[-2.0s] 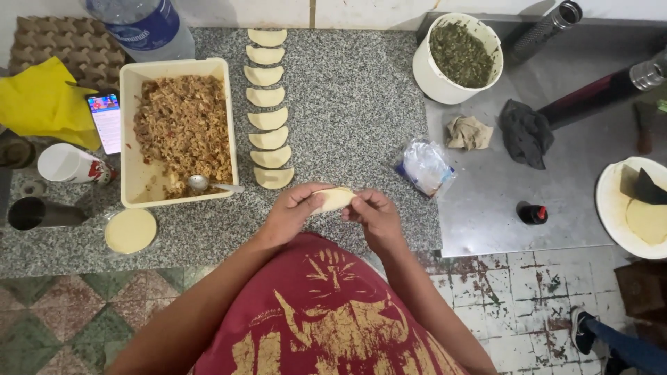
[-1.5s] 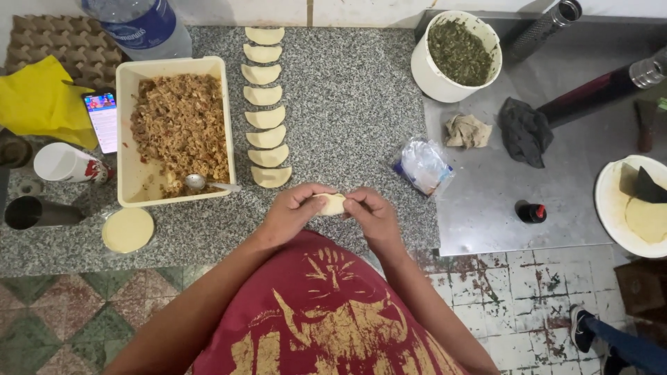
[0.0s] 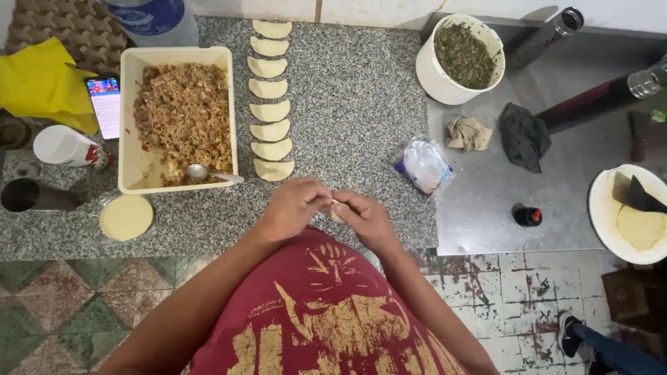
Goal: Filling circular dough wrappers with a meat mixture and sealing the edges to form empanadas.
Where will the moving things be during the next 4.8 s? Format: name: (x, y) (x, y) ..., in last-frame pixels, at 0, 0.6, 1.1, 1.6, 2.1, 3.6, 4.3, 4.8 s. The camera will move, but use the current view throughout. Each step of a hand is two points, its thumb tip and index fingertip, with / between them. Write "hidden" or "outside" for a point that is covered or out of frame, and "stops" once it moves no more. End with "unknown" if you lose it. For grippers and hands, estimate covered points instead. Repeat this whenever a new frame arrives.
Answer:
folded half-moon empanada: (336, 211) (335, 214) (332, 219) (331, 223) (328, 222) (313, 215) (284, 192) (285, 193)
left hand: (331, 201)/(330, 199) (330, 199)/(332, 198) (326, 200)/(329, 199) (328, 206)/(326, 205) (326, 208)/(323, 203) (321, 235)/(320, 209) (278, 197)/(278, 187) (281, 202)/(287, 186)
right hand: (334, 205)/(329, 195) (338, 201)/(334, 205) (327, 210)/(326, 204) (328, 208)/(327, 212) (325, 207)/(326, 216) (321, 206)/(324, 207) (340, 244)/(339, 235) (335, 238)/(335, 230)

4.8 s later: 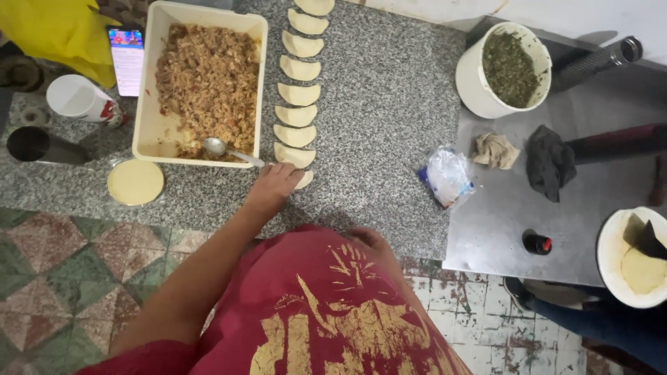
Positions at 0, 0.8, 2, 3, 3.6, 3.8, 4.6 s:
folded half-moon empanada: (301, 179) (283, 175) stops
round dough wrapper: (135, 181) (135, 181) (129, 179) (117, 185) (118, 189) (161, 207) (359, 204)
left hand: (294, 187)/(304, 172) (163, 201)/(160, 192) (158, 202)/(150, 180) (105, 177)/(109, 172) (115, 193)/(126, 186) (157, 192)/(165, 187) (368, 194)/(363, 191)
right hand: (350, 238)/(350, 228) (268, 226)/(271, 215) (208, 233)/(220, 222) (194, 243)/(206, 230) (217, 194)/(221, 184) (171, 203)/(174, 175) (398, 203)/(363, 193)

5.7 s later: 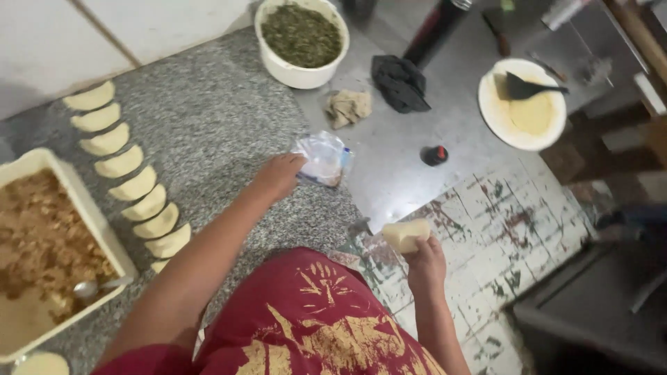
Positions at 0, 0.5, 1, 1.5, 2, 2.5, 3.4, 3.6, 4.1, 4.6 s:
round dough wrapper: (406, 234) (190, 257) outside outside outside outside outside outside (1, 289) outside
metal spoon: (98, 286) (98, 286) (91, 285) (59, 279) (83, 291) (65, 312) outside outside outside outside
left hand: (296, 177)/(304, 161) (161, 227)/(186, 213) outside/(13, 350) outside outside outside outside outside outside outside
right hand: (419, 238)/(420, 231) (196, 244)/(179, 228) (103, 288)/(109, 275) (77, 278)/(69, 279) (92, 288)/(85, 292) (54, 321)/(59, 316) (30, 305)/(3, 287) (33, 308)/(0, 292) outside outside

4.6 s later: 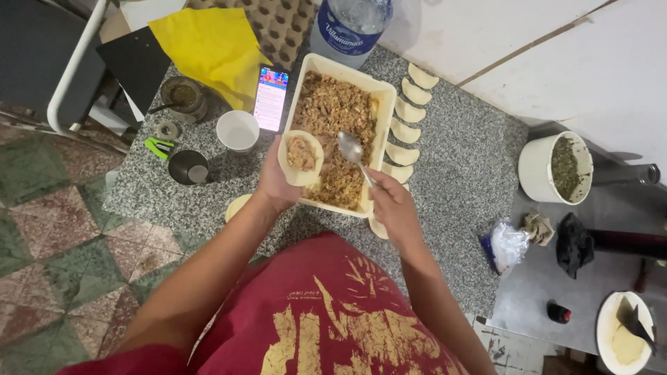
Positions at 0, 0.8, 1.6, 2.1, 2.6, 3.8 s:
round dough wrapper: (301, 157) (320, 188) (360, 187) (354, 195) (354, 200) (282, 173)
metal spoon: (355, 155) hidden hidden hidden hidden (329, 178)
left hand: (276, 137)/(308, 135) (308, 154)/(340, 166) (353, 183)/(359, 169) (348, 193)/(357, 184) (331, 173)/(347, 183) (262, 156)/(288, 149)
right hand: (375, 189)/(368, 172) (350, 182)/(344, 183) (361, 191)/(367, 182) (359, 189)/(365, 181) (368, 195)/(364, 190) (348, 204)/(345, 193)

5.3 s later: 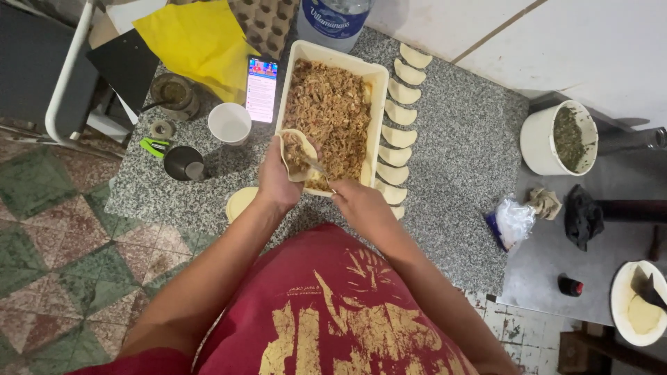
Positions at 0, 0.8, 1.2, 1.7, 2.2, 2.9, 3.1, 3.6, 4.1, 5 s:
round dough wrapper: (297, 155) (300, 156) (298, 157) (282, 161) (268, 174) (262, 177) (260, 177) (258, 172) (287, 150) (296, 142)
metal spoon: (314, 165) (307, 176) (332, 182) (331, 176) (318, 166) (313, 170) (313, 180) (325, 177) (300, 156) (321, 160)
left hand: (275, 138)/(305, 134) (281, 137)/(299, 138) (282, 136)/(295, 144) (265, 140)/(283, 145) (248, 156)/(272, 156) (242, 160)/(267, 158) (238, 161)/(262, 159) (235, 157)/(261, 154) (262, 131)/(292, 124) (270, 121)/(306, 113)
right hand: (333, 200)/(328, 189) (326, 202)/(320, 194) (359, 201)/(350, 201) (356, 197)/(354, 199) (334, 184)/(332, 189) (329, 180)/(325, 177) (330, 185)/(325, 187) (341, 182)/(334, 180) (319, 198)/(307, 166) (347, 190)/(333, 171)

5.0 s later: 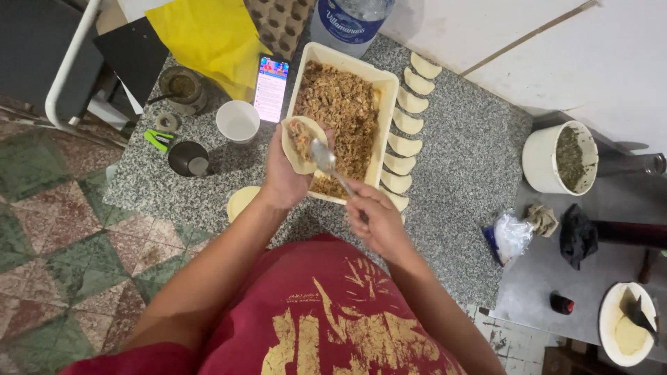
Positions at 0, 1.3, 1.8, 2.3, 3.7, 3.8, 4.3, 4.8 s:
round dough wrapper: (303, 144) (281, 157) (312, 179) (340, 178) (341, 194) stops
metal spoon: (329, 165) (361, 174) (342, 176) stops
left hand: (279, 121)/(316, 116) (257, 135)/(292, 130) (295, 149)/(330, 158) (332, 173)/(340, 157) (332, 187)/(345, 179) (331, 188)/(346, 179) (339, 199)/(343, 192) (339, 200)/(340, 197)
right hand: (354, 197)/(340, 176) (373, 195)/(369, 179) (337, 167)/(332, 170) (350, 183)/(348, 178) (349, 192)/(350, 184) (347, 194)/(349, 186) (339, 197)/(341, 192) (340, 199)/(339, 196)

